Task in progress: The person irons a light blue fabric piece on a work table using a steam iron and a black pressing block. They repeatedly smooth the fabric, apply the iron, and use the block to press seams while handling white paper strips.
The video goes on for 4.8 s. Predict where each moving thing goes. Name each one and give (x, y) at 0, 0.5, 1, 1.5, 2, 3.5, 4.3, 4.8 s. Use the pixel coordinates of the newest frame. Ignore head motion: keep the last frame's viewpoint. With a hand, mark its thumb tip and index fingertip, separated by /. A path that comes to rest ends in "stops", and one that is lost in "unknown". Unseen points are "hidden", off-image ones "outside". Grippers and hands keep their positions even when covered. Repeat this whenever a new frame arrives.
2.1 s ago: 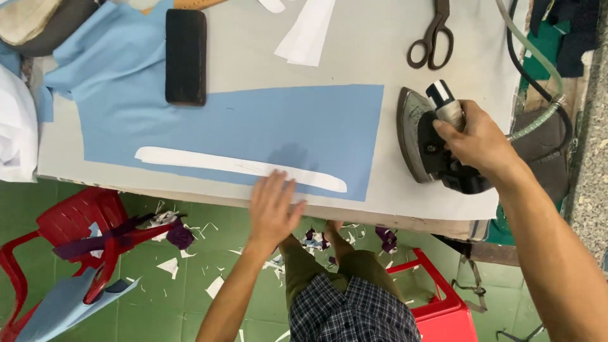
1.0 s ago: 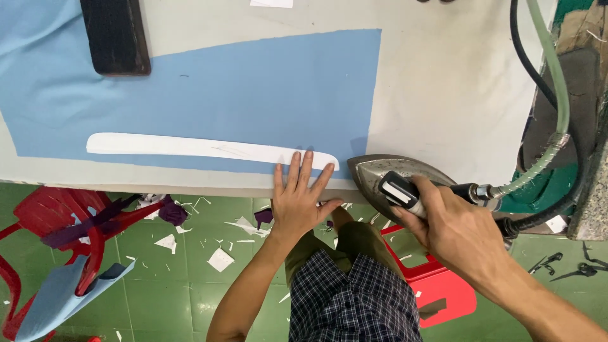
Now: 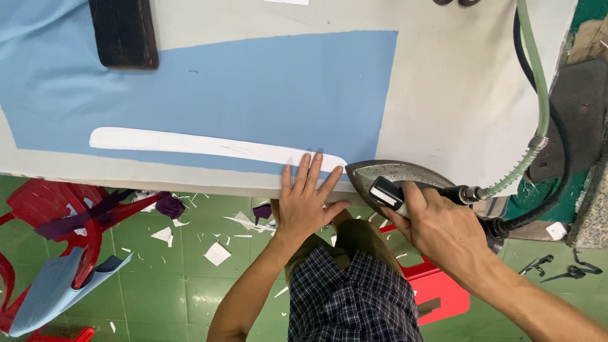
steam iron: (405, 195) (406, 195) (388, 185) (360, 172) (360, 172) (335, 167) (329, 161) (313, 172)
left hand: (351, 201)/(343, 165) (260, 186)/(233, 149) (242, 193)/(211, 163) (266, 186)/(243, 152) (268, 181)/(249, 148) (296, 193)/(264, 153) (179, 166)/(148, 137) (220, 191)/(206, 187)
right hand: (389, 214)/(406, 187) (388, 215)/(419, 200) (371, 208)/(396, 181) (344, 196)/(358, 166) (343, 194)/(356, 166) (320, 185)/(331, 158) (316, 181)/(339, 151) (314, 197)/(316, 165)

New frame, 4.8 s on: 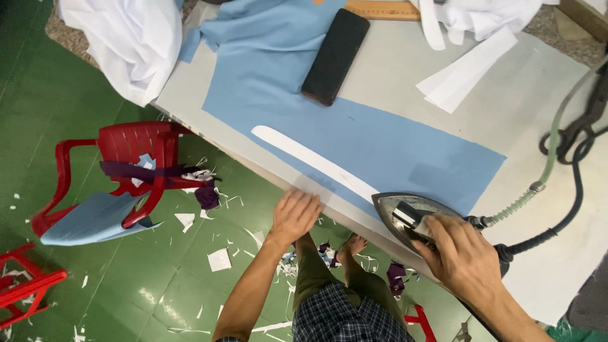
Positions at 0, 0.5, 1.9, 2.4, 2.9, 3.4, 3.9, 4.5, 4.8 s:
steam iron: (423, 223) (422, 221) (392, 195) (387, 190) (391, 194) (407, 219) (438, 244) (442, 253) (444, 253)
black pressing block: (335, 57) (335, 57) (335, 57) (335, 57) (337, 81) (331, 274) (374, 294) (387, 309) (391, 313)
left hand: (321, 205)/(317, 197) (323, 195)/(316, 175) (338, 196)/(339, 167) (337, 106)/(324, 78) (337, 108)/(327, 75) (323, 284)/(343, 249) (384, 303)/(368, 276) (392, 324)/(382, 287) (404, 327)/(385, 293)
right hand: (412, 242)/(431, 219) (431, 257)/(435, 223) (372, 209)/(389, 188) (365, 201)/(383, 184) (366, 204)/(375, 181) (381, 219)/(398, 210) (416, 240)/(435, 231) (422, 247)/(443, 239) (423, 245)/(443, 236)

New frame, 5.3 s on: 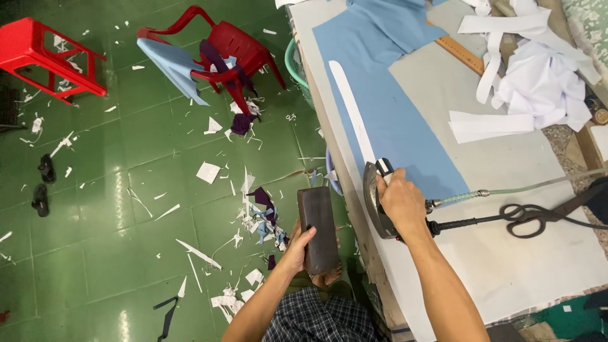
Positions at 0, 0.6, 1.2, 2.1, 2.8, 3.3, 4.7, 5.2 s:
steam iron: (385, 199) (383, 196) (379, 169) (378, 144) (377, 133) (376, 141) (368, 115) (367, 106)
black pressing block: (318, 230) (318, 228) (321, 196) (377, 245) (369, 242) stops
left hand: (322, 225)/(324, 215) (327, 220)/(324, 211) (318, 203)/(325, 183) (372, 237)/(396, 231) outside (342, 95)/(340, 92) (336, 108)/(349, 89) (296, 23)/(287, 5)
right hand: (379, 178)/(393, 186) (374, 177)/(393, 187) (370, 156)/(385, 168) (361, 131)/(381, 131) (367, 153)/(384, 132) (360, 140)/(379, 132) (357, 117)/(373, 112) (352, 108)/(373, 104)

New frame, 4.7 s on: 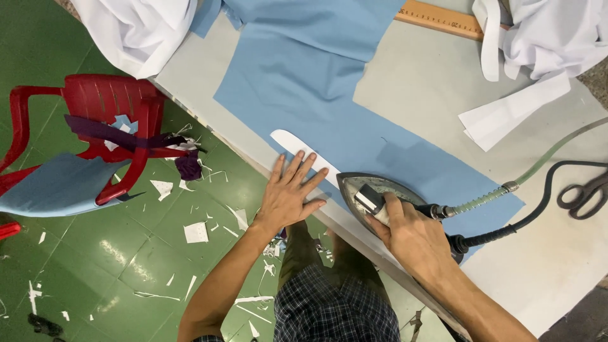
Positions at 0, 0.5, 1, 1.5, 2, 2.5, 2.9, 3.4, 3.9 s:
steam iron: (385, 207) (378, 201) (377, 200) (377, 201) (377, 201) (376, 202) (377, 202) (371, 196) (350, 179)
left hand: (329, 201)/(330, 168) (203, 135)/(168, 118) (212, 128)/(172, 117) (295, 161)/(275, 129) (257, 148)/(220, 126) (286, 165)/(266, 129) (202, 128)/(175, 111) (307, 188)/(304, 151) (267, 147)/(249, 116)
right hand: (374, 220)/(387, 197) (362, 218)/(382, 189) (365, 218)/(379, 187) (366, 218)/(380, 188) (365, 218)/(380, 187) (366, 218)/(379, 188) (366, 217)/(379, 187) (355, 211)/(378, 188) (332, 189)/(357, 174)

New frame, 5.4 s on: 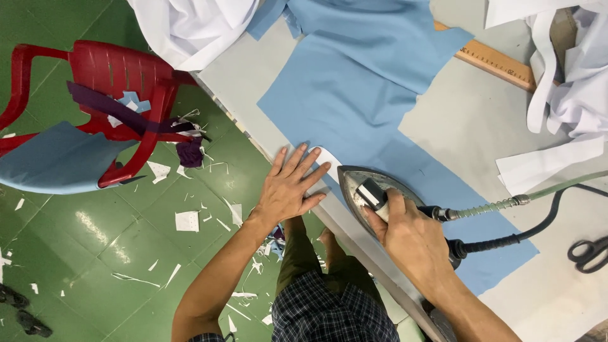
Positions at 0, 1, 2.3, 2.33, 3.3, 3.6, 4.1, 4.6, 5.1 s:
steam iron: (384, 203) (371, 189) (369, 192) (369, 192) (370, 193) (365, 189) (344, 176) (357, 189) (352, 186)
black pressing block: (439, 321) (439, 321) (439, 321) (439, 321) (439, 321) (439, 321) (439, 321) (439, 321) (422, 273)
left hand: (329, 192)/(331, 163) (322, 184)/(320, 153) (320, 183)/(317, 153) (319, 183)/(317, 153) (319, 182)/(317, 154) (318, 183)/(315, 153) (377, 234)/(342, 210) outside/(480, 326) (404, 270)/(435, 262)
right hand: (365, 214)/(392, 197) (354, 197)/(380, 183) (353, 201)/(376, 186) (354, 201)/(377, 186) (355, 199)/(378, 188) (351, 196)/(374, 184) (332, 175)/(348, 151) (333, 169)/(351, 161) (326, 168)/(353, 161)

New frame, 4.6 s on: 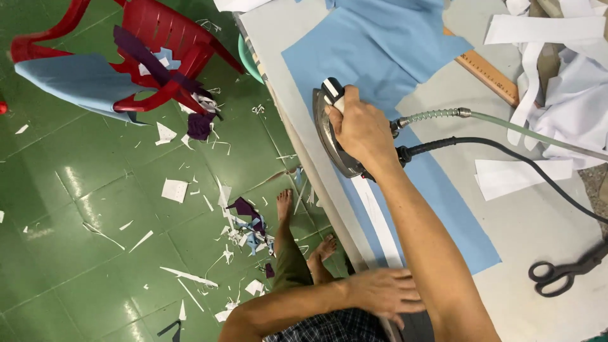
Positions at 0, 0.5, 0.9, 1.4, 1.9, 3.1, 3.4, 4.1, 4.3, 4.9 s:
steam iron: (347, 133) (343, 131) (328, 110) (322, 98) (330, 117) (314, 87) (322, 104) stops
black pressing block: (413, 326) (388, 251) (383, 233) (382, 230) (380, 230) (373, 216) (373, 224) (371, 220) (367, 213) (345, 178)
left hand: (405, 332)/(430, 304) (371, 244)/(402, 239) (372, 260)/(406, 235) (384, 265)/(408, 230) (388, 260)/(406, 228) (359, 207)/(361, 173) (372, 239)/(379, 209) (379, 235)/(387, 231) (374, 220)/(378, 223) (376, 211)/(375, 197)
right hand: (331, 106)/(348, 107) (324, 107)/(349, 109) (313, 87)/(340, 81) (304, 69)/(328, 73) (320, 91)/(336, 86) (296, 66)/(323, 65) (308, 81)/(331, 83) (306, 84)/(331, 87) stops

